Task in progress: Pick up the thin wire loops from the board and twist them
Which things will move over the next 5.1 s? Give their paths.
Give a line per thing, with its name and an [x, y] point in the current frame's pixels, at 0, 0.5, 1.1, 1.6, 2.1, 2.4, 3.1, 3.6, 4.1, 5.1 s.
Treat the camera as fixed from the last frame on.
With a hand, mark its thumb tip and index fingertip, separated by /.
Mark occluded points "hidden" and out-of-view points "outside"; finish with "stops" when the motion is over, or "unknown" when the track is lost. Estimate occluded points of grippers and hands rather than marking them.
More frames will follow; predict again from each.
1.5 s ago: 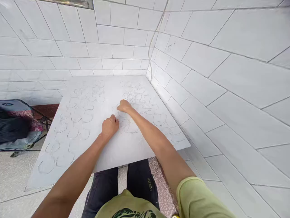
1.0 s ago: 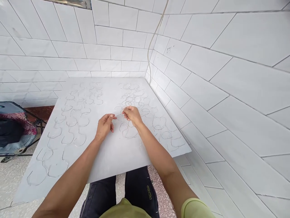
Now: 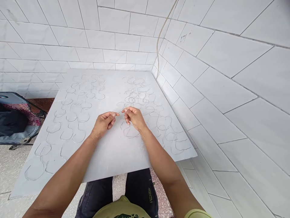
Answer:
thin wire loop: [120, 113] [120, 112] [119, 114] [119, 115] [118, 112] [114, 115] [115, 115] [119, 115] stops
left hand: [116, 114]/[119, 116] [114, 114]/[118, 115] [115, 114]/[117, 117] [115, 115]/[118, 118] [114, 114]/[115, 114] [114, 113]/[118, 113] [110, 111]/[113, 112] [117, 114]/[120, 117] [113, 115]/[116, 117] [115, 115]/[117, 116]
right hand: [124, 109]/[123, 113] [126, 108]/[123, 111] [123, 110]/[122, 113] [123, 112]/[121, 115] [125, 111]/[121, 112] [118, 118]/[114, 120] [116, 117]/[117, 115] [121, 114]/[119, 116] [121, 116]/[118, 118] [120, 115]/[119, 119]

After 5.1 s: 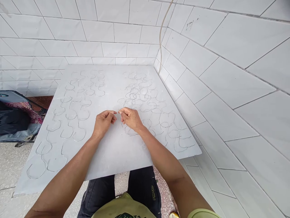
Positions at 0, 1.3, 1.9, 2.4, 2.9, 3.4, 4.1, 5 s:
left hand: [115, 112]/[118, 114] [119, 117]/[118, 121] [121, 118]/[119, 122] [123, 120]/[121, 124] [121, 119]/[118, 123] [120, 116]/[118, 120] [117, 112]/[119, 112] [120, 120]/[119, 115]
right hand: [121, 112]/[120, 116] [123, 110]/[121, 112] [124, 109]/[125, 110] [123, 109]/[122, 111] [124, 108]/[122, 110] [126, 104]/[122, 108] [122, 111]/[124, 116] [121, 111]/[124, 117]

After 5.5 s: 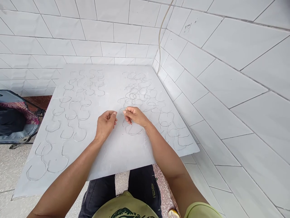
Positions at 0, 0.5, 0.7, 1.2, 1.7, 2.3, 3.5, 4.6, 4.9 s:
thin wire loop: [120, 111] [121, 112] [121, 112] [120, 111] [117, 110] [116, 112] [121, 112] [99, 105] [100, 106]
left hand: [116, 113]/[117, 115] [118, 116]/[118, 119] [117, 116]/[119, 118] [115, 115]/[117, 117] [110, 108]/[107, 103] [109, 111]/[111, 109] [116, 113]/[117, 118] [118, 122]/[118, 126] [118, 122]/[118, 127]
right hand: [123, 111]/[127, 117] [124, 110]/[126, 114] [125, 109]/[127, 114] [124, 108]/[124, 114] [122, 115]/[127, 120] [122, 116]/[128, 121] [125, 109]/[127, 114] [99, 101]/[101, 102] [100, 101]/[102, 103]

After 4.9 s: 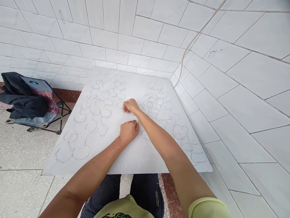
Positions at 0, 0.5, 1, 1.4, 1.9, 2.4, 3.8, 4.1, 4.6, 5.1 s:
thin wire loop: [121, 107] [126, 107] [138, 112] [142, 114] [143, 117] [143, 116] [139, 114] [142, 119] stops
left hand: [136, 124]/[135, 129] [135, 119]/[134, 123] [134, 111]/[134, 112] [139, 113]/[139, 113] [140, 113]/[139, 117] [140, 113]/[138, 115] [135, 109]/[136, 114] [142, 120]/[141, 120] [143, 119]/[141, 123] [142, 120]/[139, 125]
right hand: [122, 102]/[124, 104] [127, 101]/[128, 105] [143, 108]/[143, 115] [145, 115]/[145, 121] [145, 117]/[148, 124] [148, 117]/[146, 121] [146, 114]/[142, 118] stops

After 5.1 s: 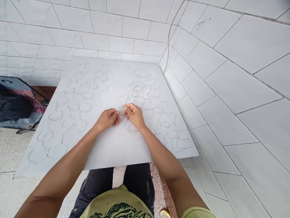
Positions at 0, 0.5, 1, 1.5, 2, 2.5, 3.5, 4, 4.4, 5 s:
thin wire loop: [121, 112] [121, 111] [120, 111] [120, 109] [122, 111] [118, 108] [106, 100] [107, 102] [101, 97] [101, 97]
left hand: [121, 113]/[119, 118] [120, 110]/[118, 115] [118, 111]/[117, 115] [117, 109]/[117, 114] [119, 114]/[119, 119] [107, 107]/[111, 111] [103, 101]/[105, 109] [106, 107]/[108, 112] [118, 117]/[116, 121] [118, 117]/[117, 121]
right hand: [125, 107]/[123, 109] [126, 106]/[125, 108] [126, 106]/[126, 109] [128, 103]/[126, 107] [126, 108]/[124, 111] [128, 105]/[125, 107] [110, 97]/[110, 99] [110, 99]/[109, 101] [105, 96]/[105, 98] [110, 90]/[111, 94]

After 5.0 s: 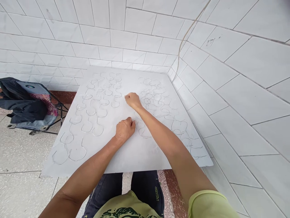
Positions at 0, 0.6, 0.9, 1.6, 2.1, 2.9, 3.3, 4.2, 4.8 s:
thin wire loop: hidden [148, 114] [149, 115] [150, 113] [144, 116] [141, 115] [140, 114] [143, 118] [139, 117]
left hand: [133, 122]/[131, 126] [133, 119]/[131, 123] [134, 119]/[132, 123] [141, 116]/[141, 119] [143, 118]/[141, 121] [138, 116]/[139, 116] [132, 111]/[135, 112] [146, 121]/[146, 118] [140, 114]/[140, 117]
right hand: [125, 97]/[127, 100] [153, 113]/[155, 117] [153, 116]/[156, 116] [158, 107]/[158, 109] [147, 112]/[147, 115] [147, 113]/[148, 115] [147, 113]/[147, 115] [141, 116]/[144, 117] [143, 115]/[145, 115]

